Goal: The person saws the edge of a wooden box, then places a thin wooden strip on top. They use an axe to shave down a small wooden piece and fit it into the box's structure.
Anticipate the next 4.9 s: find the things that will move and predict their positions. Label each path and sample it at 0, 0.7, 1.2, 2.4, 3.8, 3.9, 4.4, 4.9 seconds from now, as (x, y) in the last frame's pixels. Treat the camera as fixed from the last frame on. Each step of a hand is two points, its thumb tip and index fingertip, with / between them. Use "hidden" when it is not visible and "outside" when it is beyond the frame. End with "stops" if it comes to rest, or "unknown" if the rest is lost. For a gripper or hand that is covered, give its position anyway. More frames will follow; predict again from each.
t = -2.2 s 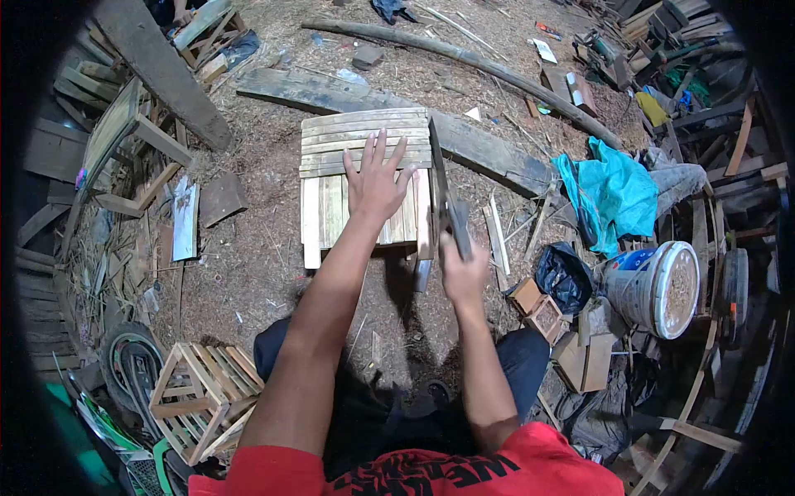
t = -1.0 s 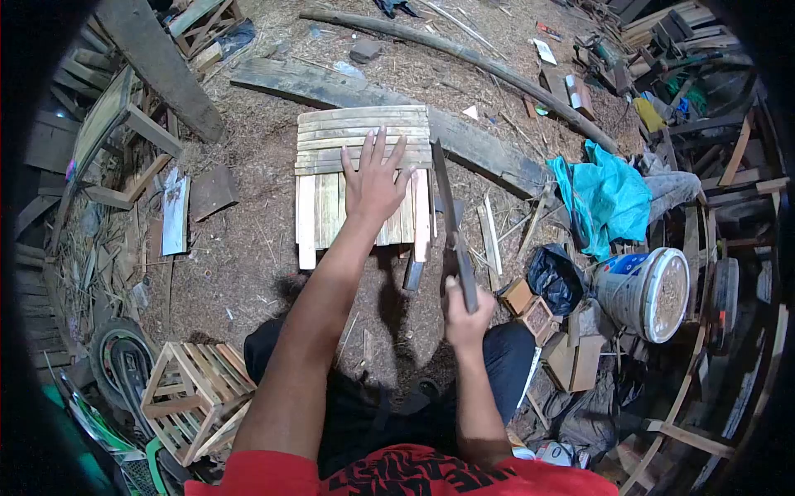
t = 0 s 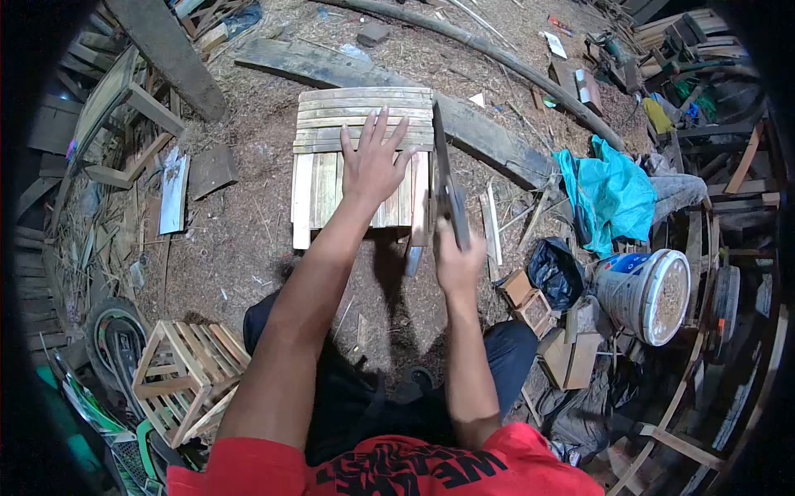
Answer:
hand saw: (446, 180) (446, 161) (449, 207) (445, 197) (458, 160) (460, 181) (457, 173) (449, 142)
right hand: (442, 219)/(437, 236) (442, 209)/(437, 222) (443, 247)/(437, 258) (442, 242)/(435, 252) (465, 195)/(461, 212) (463, 224)/(460, 242) (462, 216)/(453, 226) (452, 176)/(450, 189)

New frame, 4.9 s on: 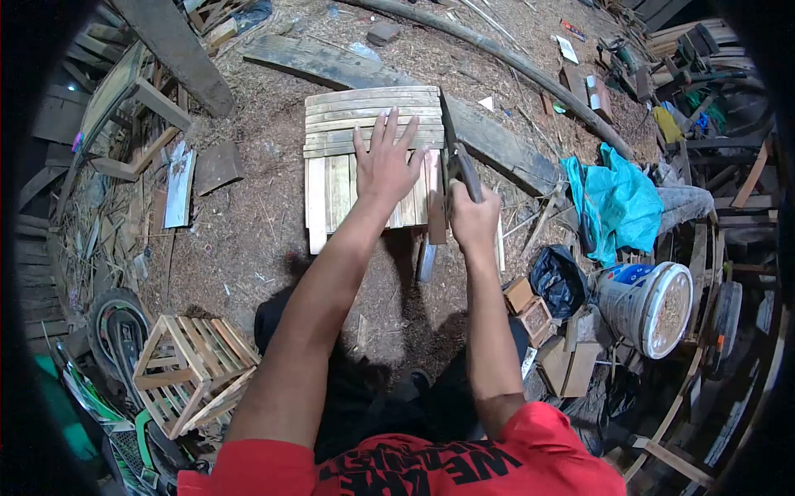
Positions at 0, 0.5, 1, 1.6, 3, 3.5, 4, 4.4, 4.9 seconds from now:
hand saw: (455, 149) (462, 188) (470, 203) (460, 169) (459, 162) (493, 206) (470, 192) (465, 159) (465, 167)
right hand: (457, 184)/(455, 197) (461, 230)/(458, 244) (469, 251)/(462, 261) (461, 206)/(458, 223) (462, 201)/(459, 217) (505, 250)/(500, 269) (472, 228)/(468, 240) (471, 199)/(465, 209) (467, 211)/(462, 225)

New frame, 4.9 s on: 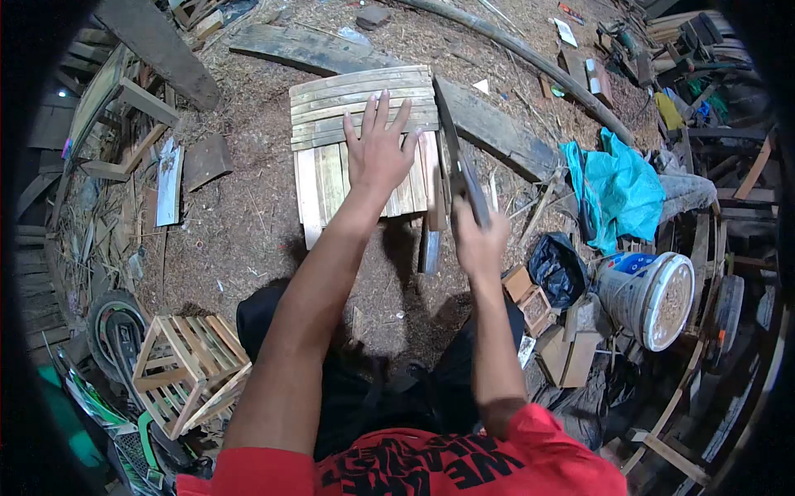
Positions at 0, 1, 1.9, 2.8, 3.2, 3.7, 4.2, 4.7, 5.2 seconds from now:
hand saw: (456, 155) (448, 184) (469, 113) (465, 116) (482, 164) (460, 220) (454, 226) (456, 217) (458, 248)
slatted wooden box: hidden hidden hidden (377, 159) (383, 179) (378, 166) stops
right hand: (459, 202)/(454, 217) (437, 225)/(437, 243) (453, 118)/(450, 130) (445, 119)/(441, 128) (465, 170)/(455, 182) (456, 258)/(446, 275) (448, 274)/(441, 287) (449, 265)/(444, 278) (456, 299)/(451, 316)

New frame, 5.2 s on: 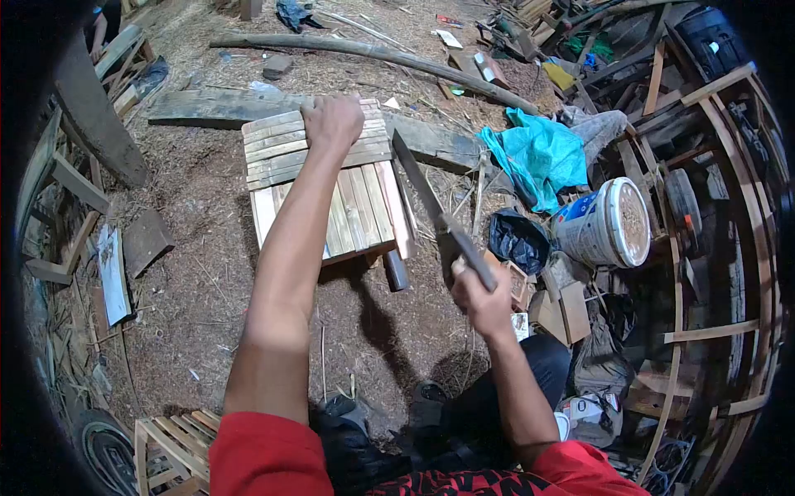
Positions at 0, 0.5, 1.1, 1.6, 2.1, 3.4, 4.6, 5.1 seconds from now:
hand saw: (439, 217) (442, 257) (437, 242) (427, 210) (436, 244) (433, 235) (444, 282) (444, 282)
slatted wooden box: (325, 186) (333, 195) (334, 204) (336, 206) (332, 204) (333, 205) (341, 214) (341, 214)
left hand: (356, 96)/(340, 107) (385, 112)/(362, 125) (376, 111)/(360, 125) (378, 114)/(361, 126) (374, 111)/(356, 121) (384, 120)/(365, 128) (397, 207)/(408, 180) unknown
right hand: (458, 265)/(458, 287) (450, 310)/(452, 335) (444, 292)/(444, 316) (434, 249)/(438, 276) (437, 289)/(436, 310) (443, 283)/(441, 309) (424, 210)/(425, 206) (421, 209)/(420, 211)

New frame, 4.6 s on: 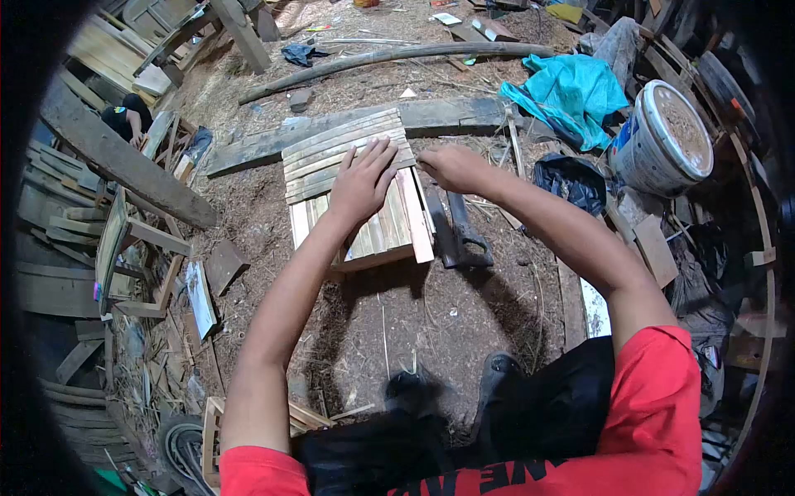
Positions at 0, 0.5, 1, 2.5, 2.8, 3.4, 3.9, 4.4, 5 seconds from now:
slatted wooden box: (356, 192) (356, 192) (356, 192) (357, 199) (357, 196) (358, 199) (333, 176) stops
right hand: (426, 168)/(428, 165) (420, 168)/(424, 171) (425, 173)/(429, 170) (407, 171)/(440, 152) (398, 153)/(402, 134) (388, 221)/(409, 181) (366, 194)/(380, 154) (430, 188)/(434, 183) (514, 227)/(512, 223)

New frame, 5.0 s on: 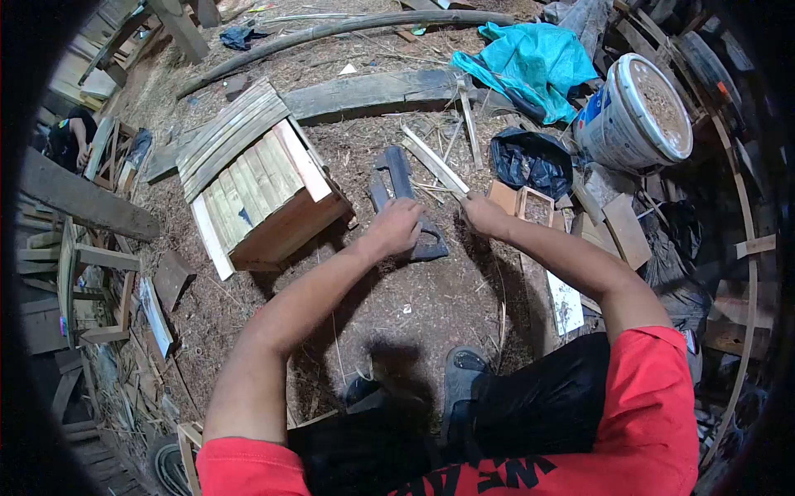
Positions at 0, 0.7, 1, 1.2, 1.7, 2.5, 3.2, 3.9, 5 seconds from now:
thin wooden strip: (434, 167) (437, 160) (453, 178) (461, 213) (447, 148) (335, 183) (237, 171) (216, 183) (209, 181)
left hand: (419, 226)/(422, 209) (414, 221)/(415, 203) (417, 207)/(412, 172) (428, 227)/(428, 206) (401, 182)/(411, 185) (312, 132)/(321, 131) (221, 208)/(225, 207) (184, 211)/(191, 210) (192, 213)/(186, 206)
right hand: (469, 213)/(467, 208) (459, 175)/(464, 175) (478, 169)/(501, 184) (486, 188)/(514, 204) (503, 113)/(498, 126) (342, 149)/(346, 148) (287, 128)/(298, 125) (309, 120)/(319, 114) (296, 130)/(302, 114)

